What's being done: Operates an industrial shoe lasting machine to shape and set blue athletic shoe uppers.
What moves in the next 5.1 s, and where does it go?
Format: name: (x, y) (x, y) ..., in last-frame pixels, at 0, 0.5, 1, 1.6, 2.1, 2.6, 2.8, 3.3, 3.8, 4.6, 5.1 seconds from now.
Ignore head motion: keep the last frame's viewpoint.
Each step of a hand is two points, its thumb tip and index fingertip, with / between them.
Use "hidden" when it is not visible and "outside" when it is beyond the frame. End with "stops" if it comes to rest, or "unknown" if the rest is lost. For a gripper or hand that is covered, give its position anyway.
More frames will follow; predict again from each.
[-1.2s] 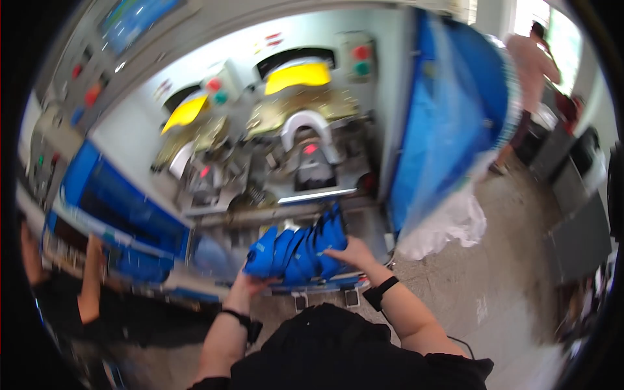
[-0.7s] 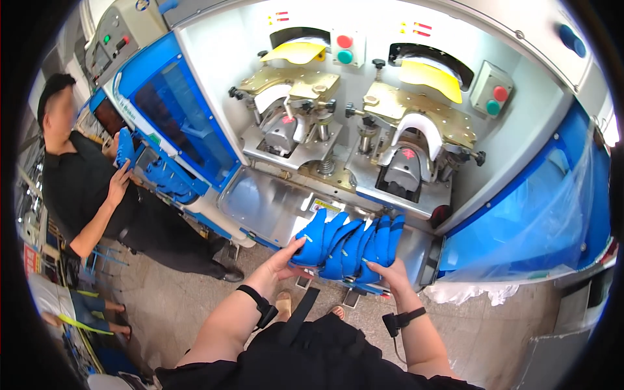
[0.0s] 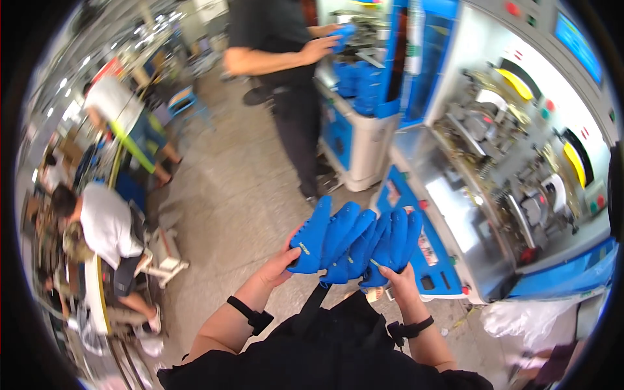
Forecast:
stack of blue shoe uppers: (355, 244) (182, 319) (138, 338) (118, 359) (101, 328) (86, 297) (83, 289) stops
left hand: (297, 250)/(303, 228) (161, 353)/(166, 334) (140, 366)/(142, 361) (132, 384)/(137, 376) (108, 350)/(114, 344) (94, 318)/(101, 322) (96, 318)/(101, 318) (95, 322)/(101, 320) (119, 364)/(122, 367) (148, 389)/(145, 388) outside
right hand: (380, 268)/(387, 249) (202, 306)/(200, 294) (141, 320)/(145, 319) (114, 342)/(120, 343) (96, 313)/(100, 312) (80, 284)/(80, 274) (89, 301)/(84, 289) (99, 314)/(93, 310) (101, 327)/(96, 324) (176, 327)/(179, 325) (191, 361)/(193, 358)

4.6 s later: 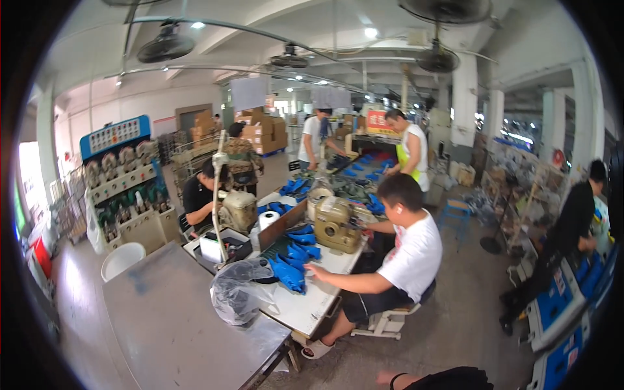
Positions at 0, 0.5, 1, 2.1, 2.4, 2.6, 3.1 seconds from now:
right hand: (377, 385)/(378, 386) outside outside outside outside outside outside

